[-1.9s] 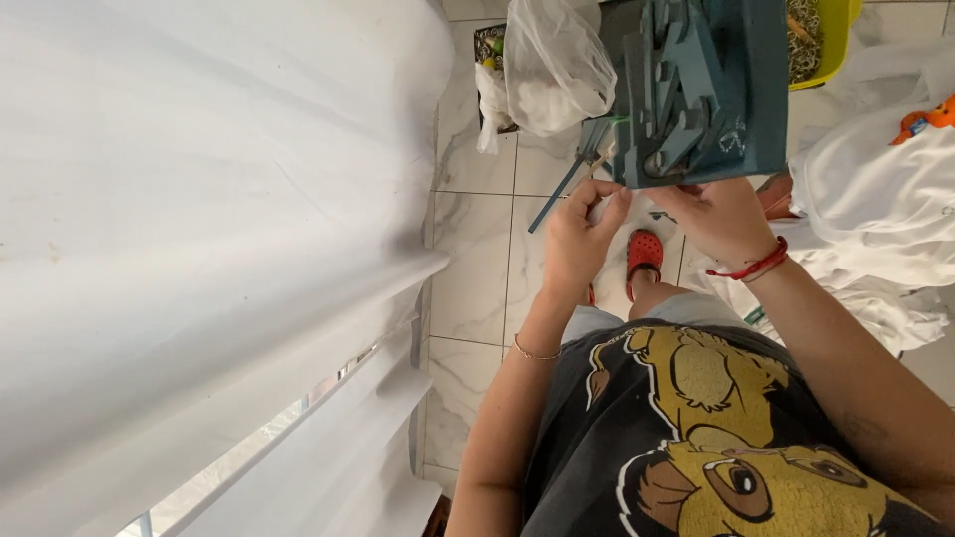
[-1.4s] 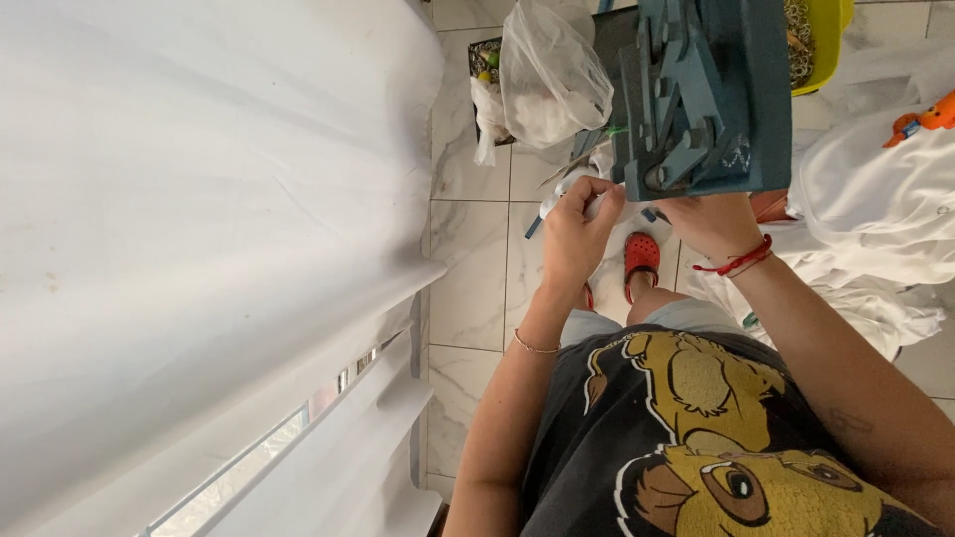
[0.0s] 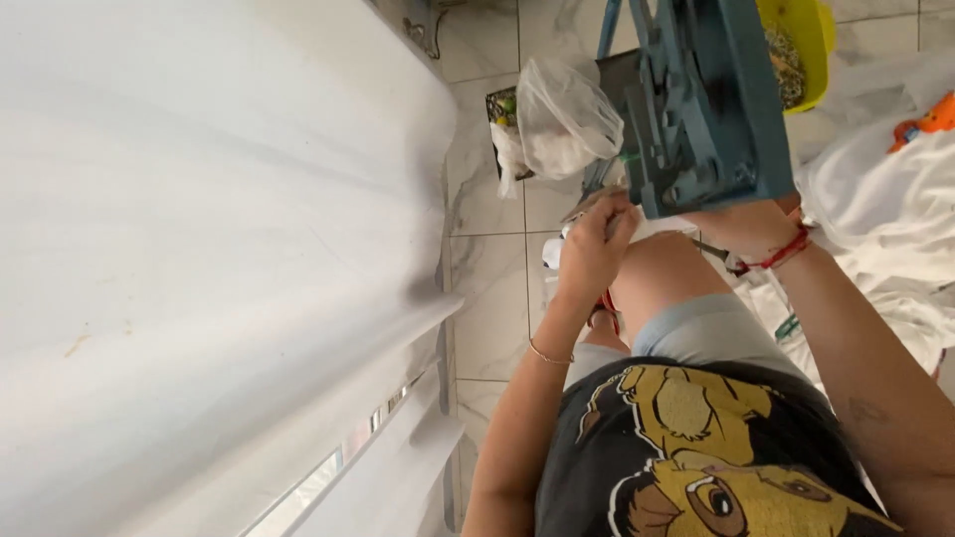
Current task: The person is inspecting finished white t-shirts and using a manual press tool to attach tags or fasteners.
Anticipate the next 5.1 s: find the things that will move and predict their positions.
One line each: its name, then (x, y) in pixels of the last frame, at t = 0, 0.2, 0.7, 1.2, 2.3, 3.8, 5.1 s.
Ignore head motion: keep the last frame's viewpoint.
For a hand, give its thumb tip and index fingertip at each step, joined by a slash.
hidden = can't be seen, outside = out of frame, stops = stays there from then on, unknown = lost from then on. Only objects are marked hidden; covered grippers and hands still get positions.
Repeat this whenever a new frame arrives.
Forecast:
white baby shirt with orange bear print: (654, 227) (672, 256) (729, 290) (751, 296) (720, 289) (708, 292) (696, 285)
left hand: (634, 220)/(626, 239) (652, 247)/(650, 261) (687, 251)/(689, 270) (725, 275)/(729, 289) (715, 284)/(721, 294) (702, 289)/(708, 299) (709, 298)/(714, 295)
right hand: (679, 236)/(683, 217) (712, 233)/(716, 253) (799, 303)/(777, 305) outside/(940, 134) (690, 45)/(700, 40) (753, 74)/(754, 78) (707, 236)/(691, 239)

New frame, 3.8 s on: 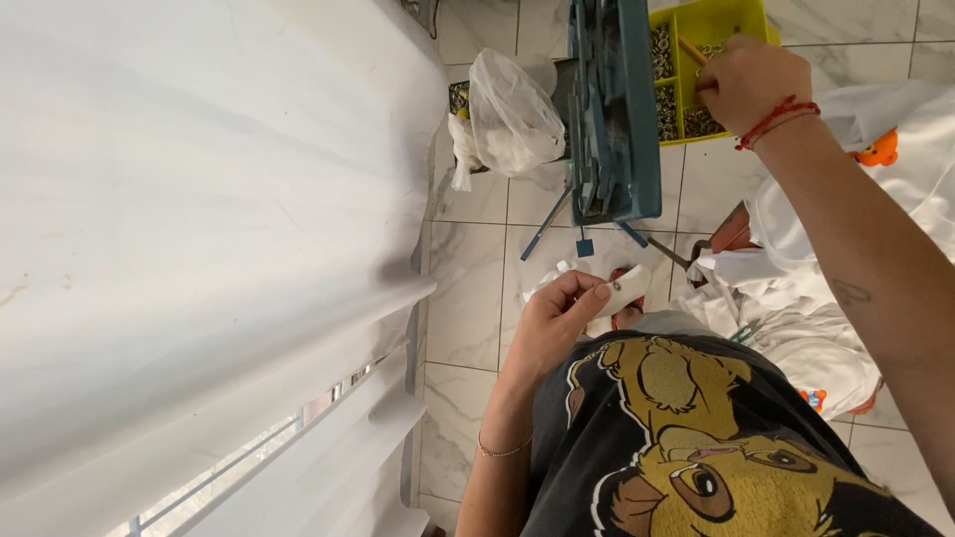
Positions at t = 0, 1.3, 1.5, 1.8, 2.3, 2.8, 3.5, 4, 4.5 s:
white baby shirt with orange bear print: (609, 291) (598, 283) (645, 291) (789, 322) outside outside outside (946, 191) outside
left hand: (603, 287)/(609, 297) (607, 296)/(615, 294) (645, 290)/(641, 284) (680, 282)/(721, 264) outside (916, 136)/outside outside (846, 174)/(822, 141) (849, 143)/(835, 128)
right hand: (701, 83)/(704, 87) (619, 238)/(608, 239) (640, 326)/(647, 297) (895, 391)/(895, 408) outside outside outside (907, 214)/(919, 218) outside

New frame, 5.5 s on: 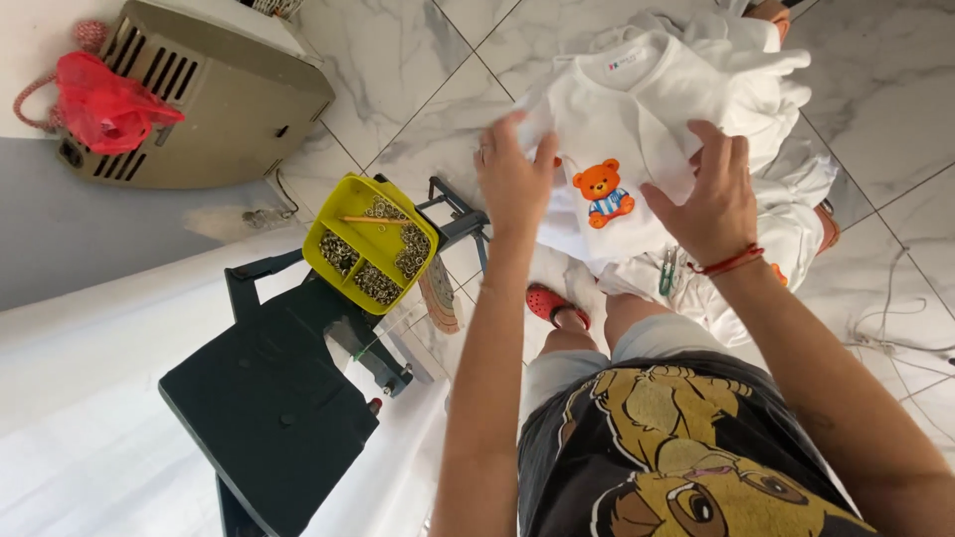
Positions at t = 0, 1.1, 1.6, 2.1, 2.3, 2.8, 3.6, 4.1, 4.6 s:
white baby shirt with orange bear print: (615, 157) (635, 159) (627, 168) (630, 173) (624, 169) (638, 164) (684, 170) (660, 137) (644, 141)
left hand: (558, 142)/(524, 119) (619, 245)/(601, 249) (576, 254)/(567, 232) (567, 254)/(560, 236) (579, 251)/(566, 239) (577, 234)/(568, 220) (718, 55)/(711, 42) (679, 173)/(692, 154) (739, 160)/(720, 161)
right hand: (650, 188)/(691, 130) (735, 160)/(731, 153) (699, 174)/(726, 150) (734, 178)/(721, 173) (709, 174)/(713, 166) (733, 179)/(741, 179) (745, 149)/(742, 144) (746, 143)/(746, 133) (735, 147)/(738, 135)

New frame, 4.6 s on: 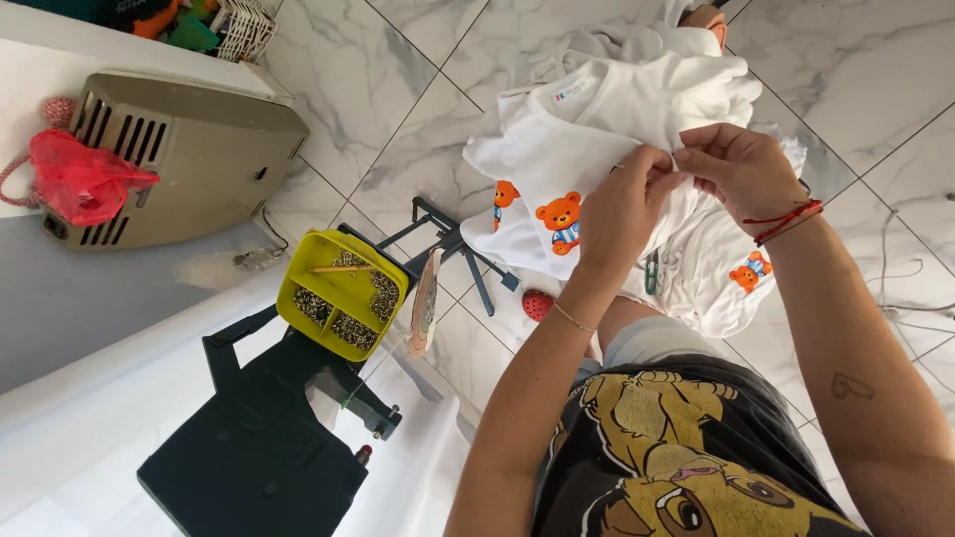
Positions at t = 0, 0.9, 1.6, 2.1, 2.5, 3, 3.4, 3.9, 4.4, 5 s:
white baby shirt with orange bear print: (589, 161) (599, 178) (613, 182) (600, 176) (600, 178) (594, 173) (619, 167) (549, 246) (482, 389) (466, 445)
left hand: (680, 174)/(663, 175) (537, 128)/(508, 107) (598, 148)/(607, 146) (673, 146)/(654, 144) (541, 105)/(514, 101) (499, 107)/(506, 117) (605, 159)/(594, 156) (564, 347)/(538, 338) (441, 511)/(425, 496) (404, 533)/(409, 523)
right hand: (679, 157)/(681, 144) (675, 159)/(681, 147) (677, 161)/(669, 158) (668, 174)/(674, 149) (672, 161)/(678, 158) (665, 162)/(679, 163) (671, 177)/(684, 166) (595, 294)/(600, 281) (483, 442)/(493, 432) (412, 493)/(405, 482)

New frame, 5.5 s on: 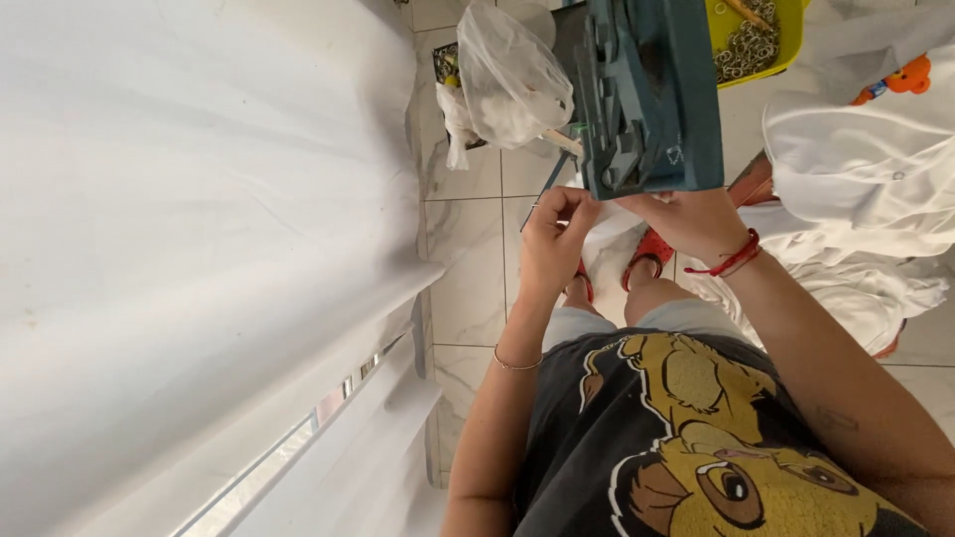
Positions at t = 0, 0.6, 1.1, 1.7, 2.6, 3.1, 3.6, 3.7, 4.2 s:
white baby shirt with orange bear print: (615, 231) (607, 213) (612, 209) (617, 205) outside (948, 159) stops
white baby shirt with orange bear print: (843, 306) (843, 306) (843, 306) (843, 306) (843, 306) (843, 306) (904, 322) (946, 319) outside
left hand: (592, 204)/(592, 208) (584, 192)/(583, 200) (585, 190)/(584, 204) (585, 191)/(585, 196) (913, 292)/(906, 271) (868, 358)/(862, 351) (855, 374)/(848, 364) (868, 371)/(856, 362) (868, 375)/(851, 366)
right hand: (606, 185)/(619, 165) (602, 172)/(620, 167) (598, 184)/(622, 185) (614, 183)/(638, 187) unknown

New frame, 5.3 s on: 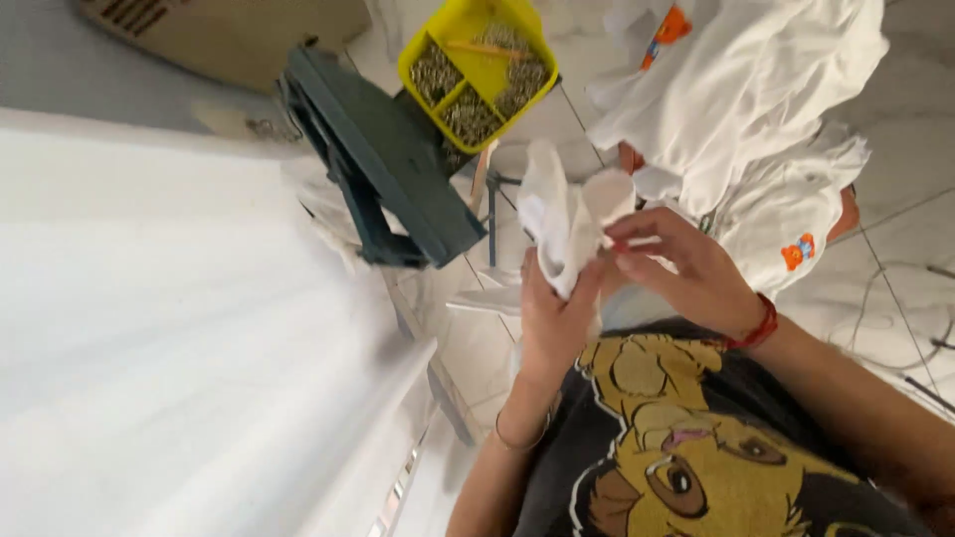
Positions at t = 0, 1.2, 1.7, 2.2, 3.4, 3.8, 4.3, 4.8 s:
white baby shirt with orange bear print: (564, 231) (546, 270) (550, 233) (537, 268) (499, 296) (489, 285) (487, 283) (445, 314)
left hand: (597, 272)/(568, 248) (562, 301)/(538, 289) (513, 327)/(502, 348) (446, 356)/(445, 378) (538, 303)/(532, 293) (536, 300)/(527, 294) (529, 293)/(512, 291) (516, 330)/(507, 323)
right hand: (611, 264)/(606, 233) (593, 259)/(593, 243) (634, 176)/(650, 164) (656, 181)/(647, 174) (549, 277)/(547, 270) (549, 278)/(546, 272) (541, 274)/(530, 271) (421, 69)/(443, 63)

